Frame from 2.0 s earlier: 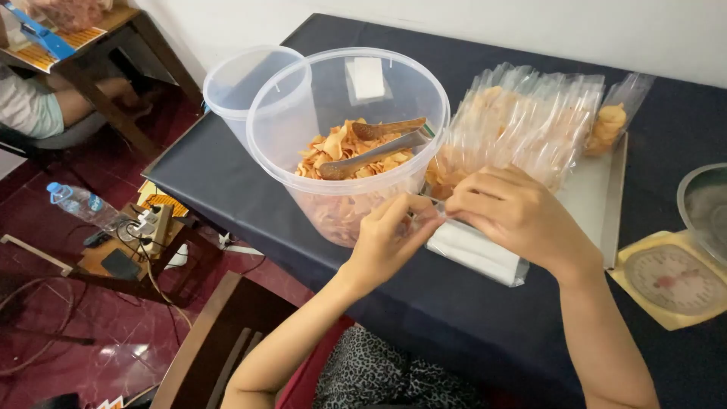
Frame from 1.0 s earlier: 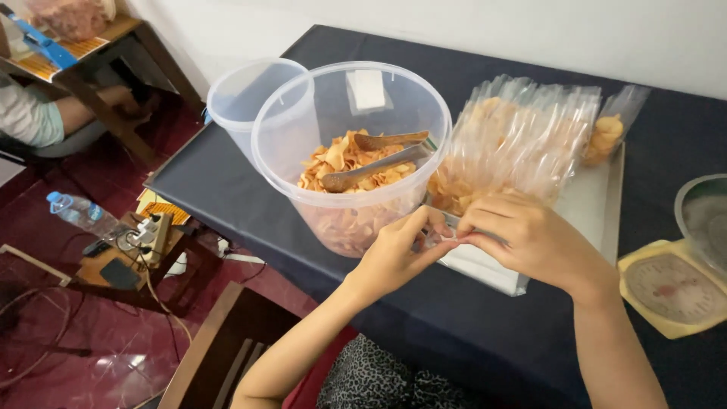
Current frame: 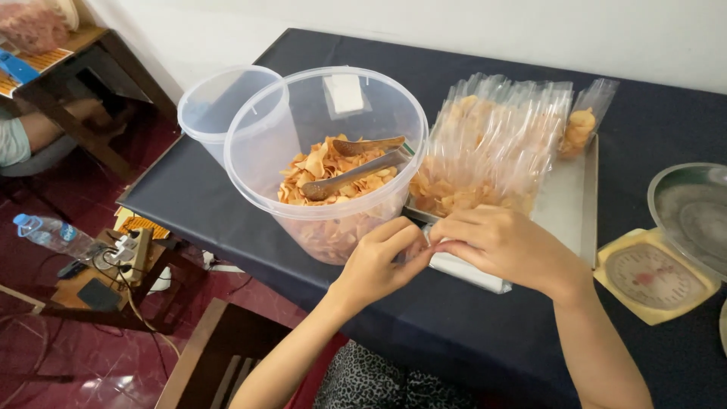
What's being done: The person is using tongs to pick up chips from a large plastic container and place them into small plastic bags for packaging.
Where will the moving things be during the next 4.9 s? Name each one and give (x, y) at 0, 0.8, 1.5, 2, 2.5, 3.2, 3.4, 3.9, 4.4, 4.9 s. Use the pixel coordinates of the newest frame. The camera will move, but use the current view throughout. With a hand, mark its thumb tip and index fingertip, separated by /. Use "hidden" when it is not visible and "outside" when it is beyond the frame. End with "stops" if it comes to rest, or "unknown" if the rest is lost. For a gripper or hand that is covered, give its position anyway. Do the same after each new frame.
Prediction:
small clear plastic bag: (423, 240) (418, 254) (420, 253) (427, 254) (418, 258) (401, 286) (397, 286) (386, 288) (384, 302) (412, 340)
left hand: (431, 249)/(420, 253) (437, 257)/(439, 221) (439, 252)/(437, 242) (451, 258)/(453, 243) (451, 253)/(456, 234) (409, 284)/(424, 258) (413, 286)/(423, 257) (402, 289)/(412, 255) (386, 302)/(406, 284) (426, 364)/(435, 334)
right hand: (439, 246)/(433, 242) (438, 242)/(439, 248) (435, 241)/(433, 235) (444, 245)/(441, 226) (438, 256)/(427, 244) (414, 305)/(395, 276) (407, 308)/(396, 283) (388, 310)/(376, 287) (387, 340)/(370, 302) (402, 391)/(394, 342)

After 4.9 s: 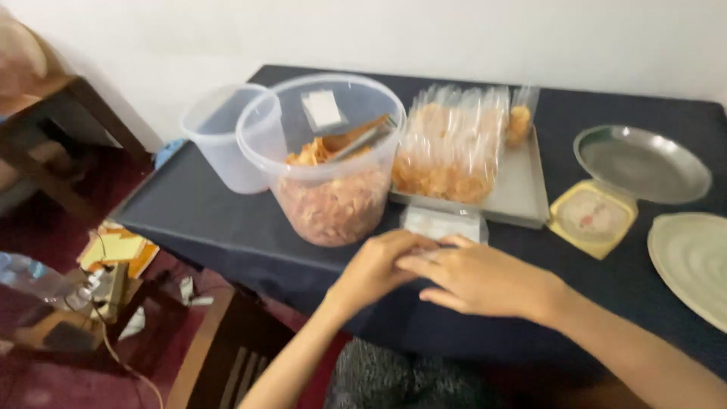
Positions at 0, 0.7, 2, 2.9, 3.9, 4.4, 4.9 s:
small clear plastic bag: (418, 257) (435, 257) (510, 141) (510, 132) (506, 137) (512, 146) (487, 191)
left hand: (432, 273)/(435, 249) (435, 265)/(447, 240) (511, 151)/(531, 129) (499, 142)/(520, 122) (495, 141)/(511, 123) (510, 152)/(517, 136) (484, 206)/(499, 174)
right hand: (416, 297)/(403, 264) (424, 287)/(420, 263) (500, 154)/(489, 147) (484, 139)/(484, 137) (484, 162)/(479, 131) (490, 172)/(481, 143) (479, 220)/(471, 185)

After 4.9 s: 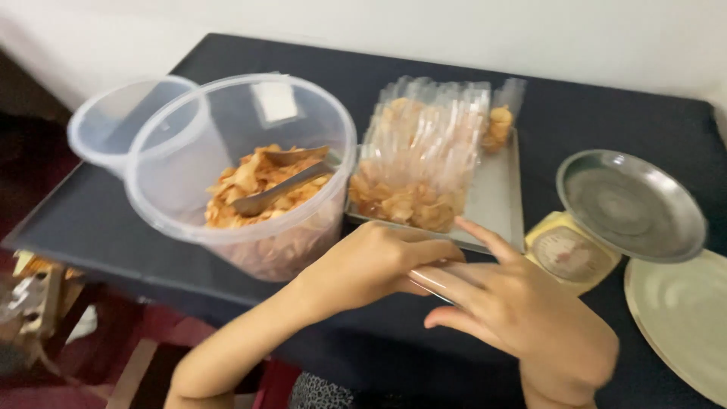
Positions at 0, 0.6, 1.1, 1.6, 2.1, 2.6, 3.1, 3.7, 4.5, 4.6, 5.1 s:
small clear plastic bag: (437, 282) (254, 217) (211, 141) (204, 139) (188, 140) (178, 136) (159, 124) (159, 123) (176, 138) (178, 138) (171, 138)
metal tongs: (286, 178) (286, 178) (286, 178) (288, 185) (278, 146) (261, 136) (290, 61) (258, 97) (267, 106) (266, 112) (272, 102)
large pale curved chip: hidden hidden hidden hidden hidden hidden (189, 44) (158, 73) (173, 113) (185, 120) (191, 117)
left hand: (435, 296)/(453, 263) (251, 180)/(266, 179) (226, 160)/(213, 142) (224, 169)/(214, 125) (219, 161)/(207, 126) (212, 158)/(202, 125) (198, 151)/(185, 127) (196, 144)/(189, 126) (207, 157)/(204, 124) (211, 161)/(204, 133) (203, 167)/(200, 137)
right hand: (425, 320)/(416, 277) (239, 244)/(199, 212) (236, 101)/(247, 97) (275, 200)/(263, 164) (278, 164)/(279, 149) (263, 157)/(267, 150) (315, 89)/(300, 45) (307, 117)/(280, 82) (319, 114)/(275, 94) (321, 123)/(271, 98) (332, 130)/(274, 87)

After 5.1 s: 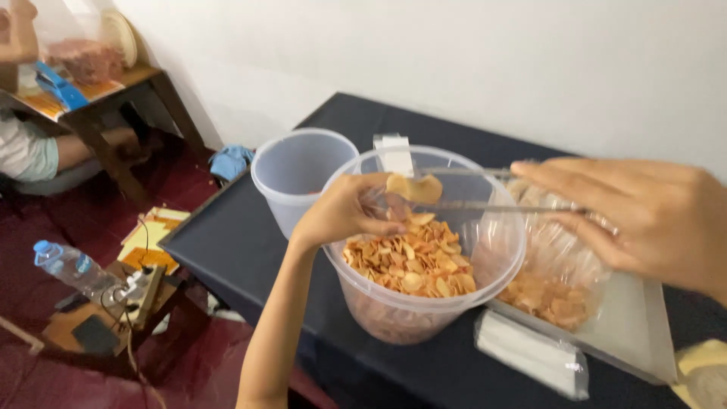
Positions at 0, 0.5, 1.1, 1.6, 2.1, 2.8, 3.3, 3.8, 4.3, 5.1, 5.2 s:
metal tongs: (500, 191) (499, 169) (468, 179) (523, 167) (442, 188) (455, 171) (553, 155) (479, 201) (441, 220) (530, 156) (533, 167)
large pale curved chip: (413, 189) (406, 189) (395, 194) (402, 182) (380, 205) (382, 204) (384, 207) stops
left hand: (408, 233)/(410, 205) (406, 229)/(415, 191) (407, 229)/(411, 184) (408, 220)/(412, 198) (408, 227)/(413, 206) (393, 218)/(417, 195) (397, 220)/(414, 210) (406, 223)/(417, 215) (406, 228)/(407, 213) (415, 235)/(417, 209) (415, 239)/(417, 209)
right hand: (553, 225)/(519, 182) (569, 170)/(521, 151) (554, 174)/(482, 165) (579, 182)/(534, 141) (535, 164)/(471, 170) (522, 158)/(468, 145) (592, 162)/(551, 135) (472, 217)/(454, 193) (424, 234)/(418, 209) (527, 167)/(526, 139) (541, 171)/(540, 143)

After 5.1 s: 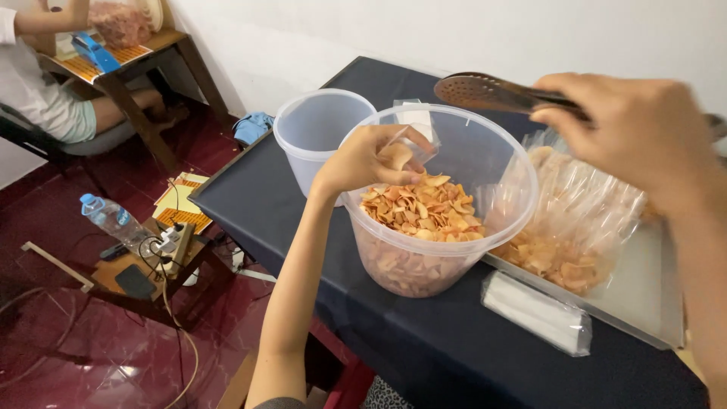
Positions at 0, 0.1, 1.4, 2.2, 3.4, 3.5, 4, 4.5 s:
small clear plastic bag: (407, 150) (406, 150) (400, 161) (409, 163) (422, 161) (415, 164) (412, 154) (409, 153)
metal tongs: (540, 101) (540, 109) (461, 149) (457, 146) (473, 159) (478, 162) (512, 161) (516, 165)
left hand: (424, 181)/(427, 156) (424, 184)/(428, 156) (419, 187)/(412, 174) (429, 191)/(438, 150) (417, 189)/(407, 167) (414, 195)/(418, 154) (418, 184)/(418, 148) (417, 182)/(419, 146)
right hand: (538, 115)/(540, 88) (551, 118)/(552, 89) (474, 170)/(496, 149) (473, 150)/(478, 153) (459, 178)/(456, 157) (440, 180)/(454, 176) (450, 173)/(458, 175) (445, 182)/(452, 170)

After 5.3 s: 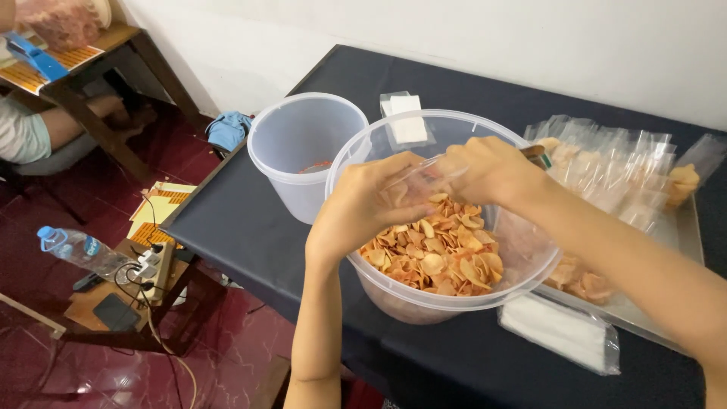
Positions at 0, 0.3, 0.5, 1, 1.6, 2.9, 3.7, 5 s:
small clear plastic bag: (420, 182) (420, 179) (416, 178) (399, 165) (390, 172) (400, 171) (398, 173) (411, 188)
metal tongs: (528, 157) (513, 136) (522, 133) (489, 128) (568, 109) (466, 175) (461, 213) (460, 215)
small orange chip: hidden hidden hidden hidden (422, 103) (390, 187) (389, 184) (397, 197)
left hand: (432, 215)/(428, 178) (431, 214)/(427, 174) (431, 210)/(427, 173) (434, 196)/(425, 165) (433, 198)/(421, 164) (424, 198)/(417, 179) (424, 194)/(415, 176) (432, 219)/(428, 195)
right hand: (443, 189)/(445, 179) (438, 175)/(441, 172) (443, 174)/(447, 172) (483, 137)/(469, 121) (581, 144)/(569, 89) (450, 196)/(445, 166) (447, 232)/(445, 196) (445, 231)/(426, 194)

